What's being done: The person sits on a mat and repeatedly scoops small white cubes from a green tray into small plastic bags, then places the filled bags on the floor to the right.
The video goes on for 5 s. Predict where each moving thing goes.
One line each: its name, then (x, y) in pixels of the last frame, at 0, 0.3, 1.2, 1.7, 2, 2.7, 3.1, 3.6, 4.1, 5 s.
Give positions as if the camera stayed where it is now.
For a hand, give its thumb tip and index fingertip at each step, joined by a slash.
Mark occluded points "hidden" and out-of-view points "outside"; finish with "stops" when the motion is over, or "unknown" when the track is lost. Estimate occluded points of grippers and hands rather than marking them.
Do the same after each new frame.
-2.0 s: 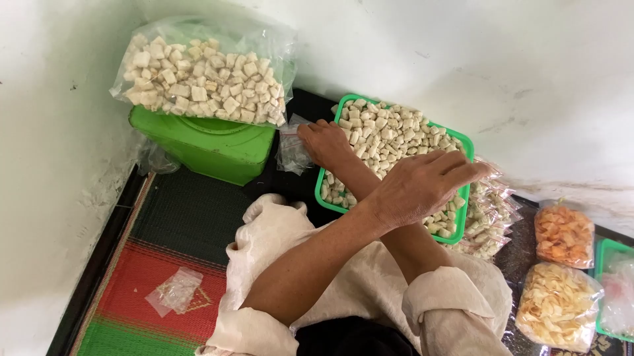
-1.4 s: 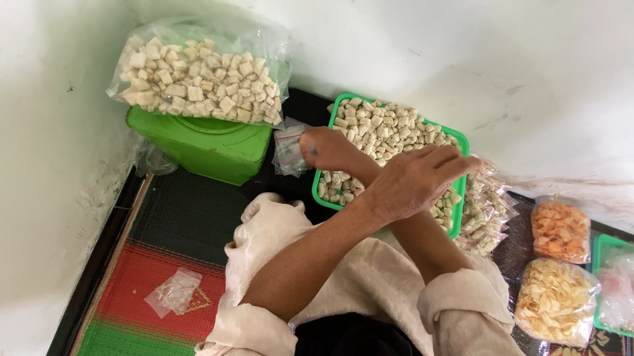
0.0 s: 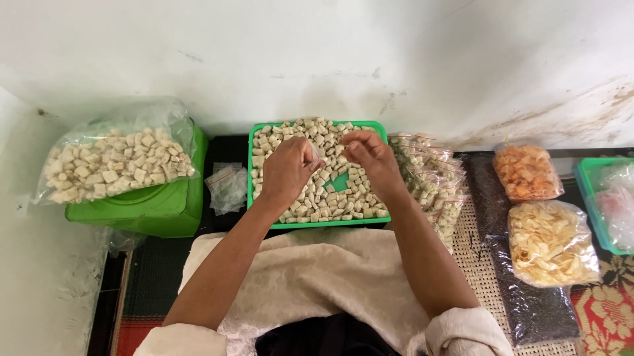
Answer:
small clear zip bag with red seal line: (321, 161) (335, 161) (323, 158) (322, 168) (324, 167) (337, 150) (337, 184) (326, 190) (283, 147) (305, 149)
left hand: (322, 163)/(308, 164) (332, 150)/(335, 150) (330, 156)/(314, 156) (319, 170)/(316, 155) (336, 179)/(333, 140) (326, 156)/(324, 144) (330, 191)/(320, 187) (321, 186)/(319, 187) (266, 145)/(267, 146) (292, 156)/(297, 155)
right hand: (350, 142)/(346, 134) (349, 136)/(347, 120) (335, 147)/(328, 138) (316, 167)/(314, 163) (323, 168)/(319, 166) (355, 157)/(350, 160) (350, 170)/(347, 177) (334, 171)/(329, 176) (300, 152)/(291, 139) (337, 161)/(331, 153)

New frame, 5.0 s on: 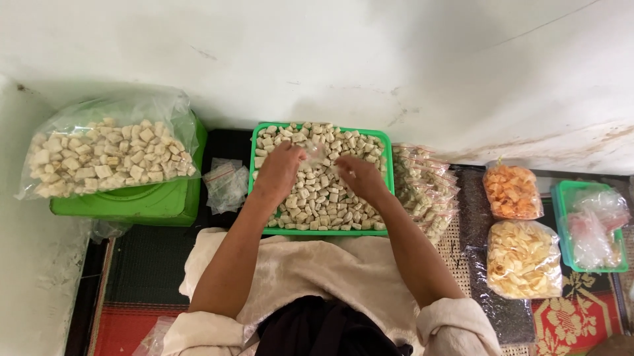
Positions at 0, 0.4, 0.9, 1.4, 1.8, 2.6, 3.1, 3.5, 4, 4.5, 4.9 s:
small clear zip bag with red seal line: (311, 156) (320, 166) (320, 170) (314, 154) (319, 151) (325, 162) (336, 175) (336, 177) (336, 172) stops
left hand: (297, 161)/(302, 161) (308, 173)/(315, 170) (311, 170)/(316, 170) (302, 157)/(307, 157) (305, 152)/(307, 154) (311, 161)/(313, 162) (323, 169)/(327, 172) (326, 172)/(327, 174) (329, 167)/(330, 166) stops
right hand: (341, 170)/(335, 161) (331, 161)/(326, 155) (322, 176)/(326, 169) (356, 167)/(351, 156) (343, 186)/(337, 180) (355, 158)/(345, 145) (348, 167)/(338, 159) (347, 171)/(337, 159) (348, 178)/(347, 164) (353, 170)/(354, 164) (346, 172)/(347, 163)

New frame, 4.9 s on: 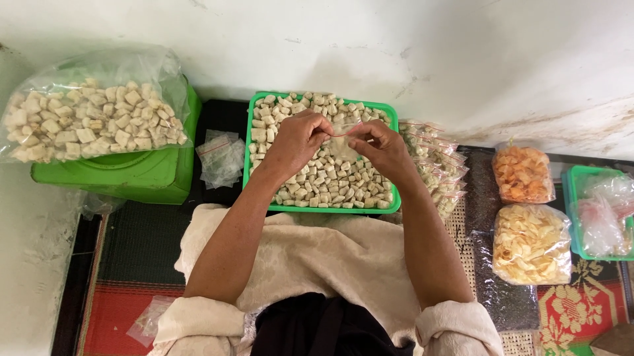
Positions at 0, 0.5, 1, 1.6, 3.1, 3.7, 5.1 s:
small clear zip bag with red seal line: (340, 142) (331, 143) (328, 142) (336, 153) (322, 133) (328, 141) (334, 135)
left hand: (330, 137)/(331, 135) (319, 136)/(323, 137) (316, 135)/(317, 137) (323, 145)/(327, 148) (307, 130)/(312, 128) (315, 136)/(318, 137) (322, 135)/(324, 132)
right hand: (350, 143)/(351, 133) (354, 152)/(348, 143) (346, 164)/(344, 159) (351, 139)/(345, 134) (344, 161)/(338, 153) (355, 134)/(354, 123) (354, 166)/(347, 163)

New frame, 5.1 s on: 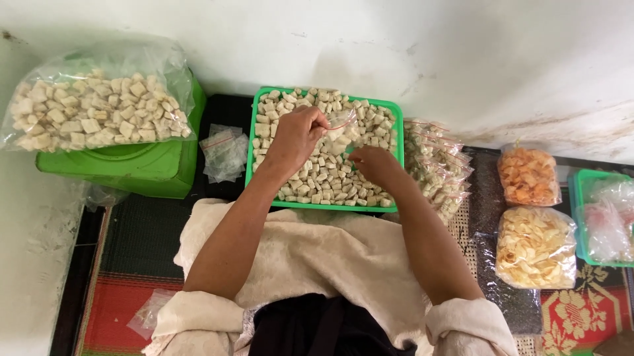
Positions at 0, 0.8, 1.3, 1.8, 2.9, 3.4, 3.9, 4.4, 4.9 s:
small clear zip bag with red seal line: (338, 132) (337, 141) (341, 156) (340, 158) (343, 146) (343, 142) (336, 144) (330, 141) (336, 148)
left hand: (325, 131)/(328, 128) (325, 136)/(327, 136) (333, 149)/(336, 151) (333, 150)/(336, 150) (339, 140)/(336, 138) (336, 138)/(334, 137) (328, 135)/(328, 135) (321, 135)/(322, 136) (324, 143)/(328, 146)
right hand: (358, 164)/(350, 160) (358, 140)/(357, 131) (356, 145)/(346, 137) (359, 158)/(350, 146) (360, 151)/(360, 135) (365, 144)/(363, 137) (352, 150)/(353, 132) (343, 167)/(337, 161) (364, 131)/(369, 115)

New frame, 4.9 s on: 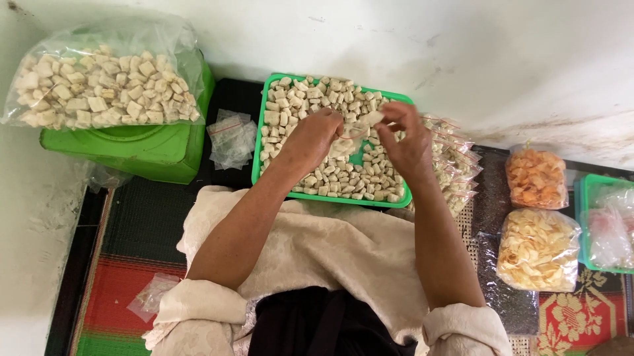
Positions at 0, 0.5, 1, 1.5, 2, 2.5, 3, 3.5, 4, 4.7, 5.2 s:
left hand: (335, 135)/(339, 138) (341, 144)/(343, 143) (343, 145)/(344, 144) (334, 132)/(337, 132) (330, 127)/(332, 127) (335, 137)/(340, 137) (342, 142)/(345, 142) (340, 142)/(344, 140) (332, 135)/(336, 136) (331, 139)/(334, 140) (338, 148)/(342, 148)
right hand: (377, 124)/(384, 107) (363, 132)/(358, 127) (369, 140)/(357, 139) (387, 131)/(374, 110) (348, 167)/(346, 159) (383, 125)/(380, 114) (374, 130)/(359, 127) (383, 135)/(353, 128) (359, 168)/(352, 162) (362, 154)/(358, 154) (362, 140)/(358, 139)

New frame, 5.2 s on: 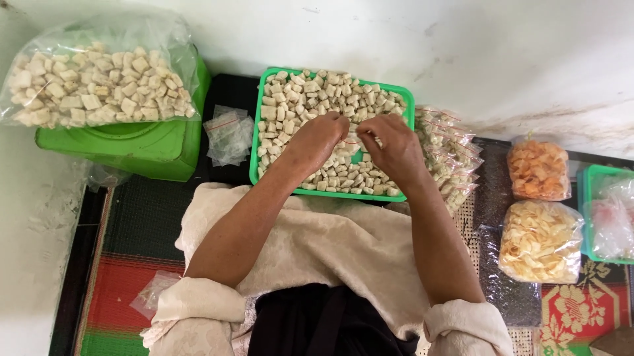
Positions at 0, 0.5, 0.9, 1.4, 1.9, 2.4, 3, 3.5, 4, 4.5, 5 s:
small clear zip bag with red seal line: (348, 146) (344, 140) (337, 130) (337, 131) (347, 140) (345, 152) (352, 152) (355, 155) (356, 149) (448, 152) (436, 221)
left hand: (336, 142)/(340, 142) (337, 139)/(337, 138) (323, 130)/(328, 130) (324, 131)/(326, 130) (333, 139)/(336, 139) (333, 146)/(340, 144) (347, 147)/(343, 143) (350, 143)/(353, 133) (347, 138)/(351, 136) (357, 126)/(362, 117) (355, 130)/(359, 123)
right hand: (359, 134)/(355, 133) (372, 127)/(348, 128) (361, 149)/(352, 149) (352, 155)/(353, 145) (376, 124)/(374, 116) (359, 139)/(359, 139) (364, 144)/(358, 140) (363, 138)/(362, 135) (367, 130)/(365, 125) (460, 150)/(463, 145) (450, 222)/(447, 218)

